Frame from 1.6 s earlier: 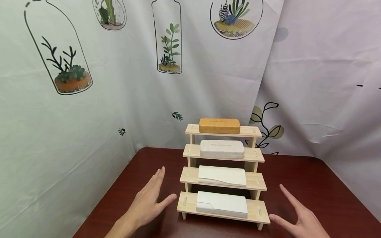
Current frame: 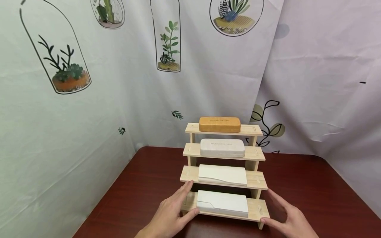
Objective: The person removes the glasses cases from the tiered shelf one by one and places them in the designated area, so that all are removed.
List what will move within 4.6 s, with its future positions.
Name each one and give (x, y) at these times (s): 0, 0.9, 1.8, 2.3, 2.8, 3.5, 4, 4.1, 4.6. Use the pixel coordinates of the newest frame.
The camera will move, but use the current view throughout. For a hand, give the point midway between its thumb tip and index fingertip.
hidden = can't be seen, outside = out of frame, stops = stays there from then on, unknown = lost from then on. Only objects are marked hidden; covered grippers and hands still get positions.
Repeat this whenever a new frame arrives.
left hand: (193, 196) (199, 200) (202, 198) stops

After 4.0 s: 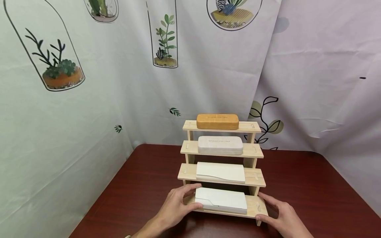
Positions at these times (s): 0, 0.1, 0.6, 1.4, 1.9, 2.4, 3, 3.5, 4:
white rectangular glasses case: (221, 200) (221, 200) (221, 200) (219, 196) (214, 189) (201, 173) (183, 158) (168, 149) (160, 145)
left hand: (200, 198) (200, 197) (200, 196) (197, 193) (190, 186) (177, 174) (158, 161) (144, 153) (137, 149)

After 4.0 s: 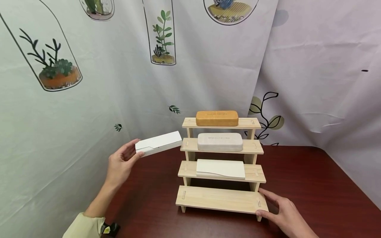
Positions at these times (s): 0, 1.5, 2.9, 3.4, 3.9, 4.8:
white rectangular glasses case: (159, 143) (160, 145) (164, 151) stops
left hand: (136, 148) (142, 147) (147, 152) stops

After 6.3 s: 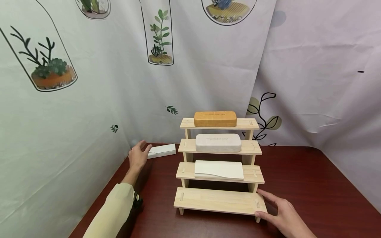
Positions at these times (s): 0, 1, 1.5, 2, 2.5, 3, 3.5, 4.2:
left hand: (144, 143) (157, 137) (162, 138) (169, 142) (178, 151) (188, 159) (194, 165) (196, 168)
right hand: (254, 205) (254, 206) (257, 202) (263, 190) (265, 179) (263, 176) (258, 174) (256, 173)

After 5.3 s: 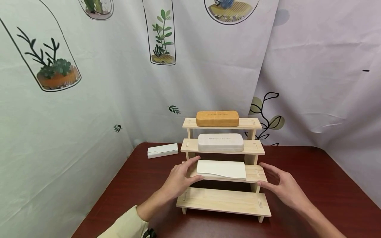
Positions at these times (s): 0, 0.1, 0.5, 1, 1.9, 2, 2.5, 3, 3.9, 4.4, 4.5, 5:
left hand: (200, 168) (199, 168) (200, 168) (200, 168) (199, 166) (199, 166) (199, 166) (198, 166) (194, 167) (193, 172) (193, 174) (193, 176)

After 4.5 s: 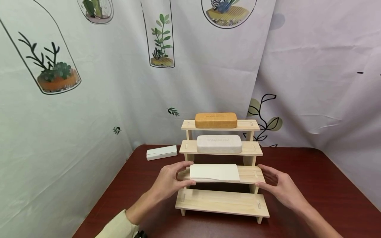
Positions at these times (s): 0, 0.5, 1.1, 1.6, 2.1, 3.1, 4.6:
cream glasses case with curved flap: (214, 173) (214, 174) (214, 174) (214, 173) (211, 170) (191, 159) (159, 149)
left hand: (192, 175) (192, 178) (192, 177) (191, 176) (187, 172) (167, 163) (136, 155)

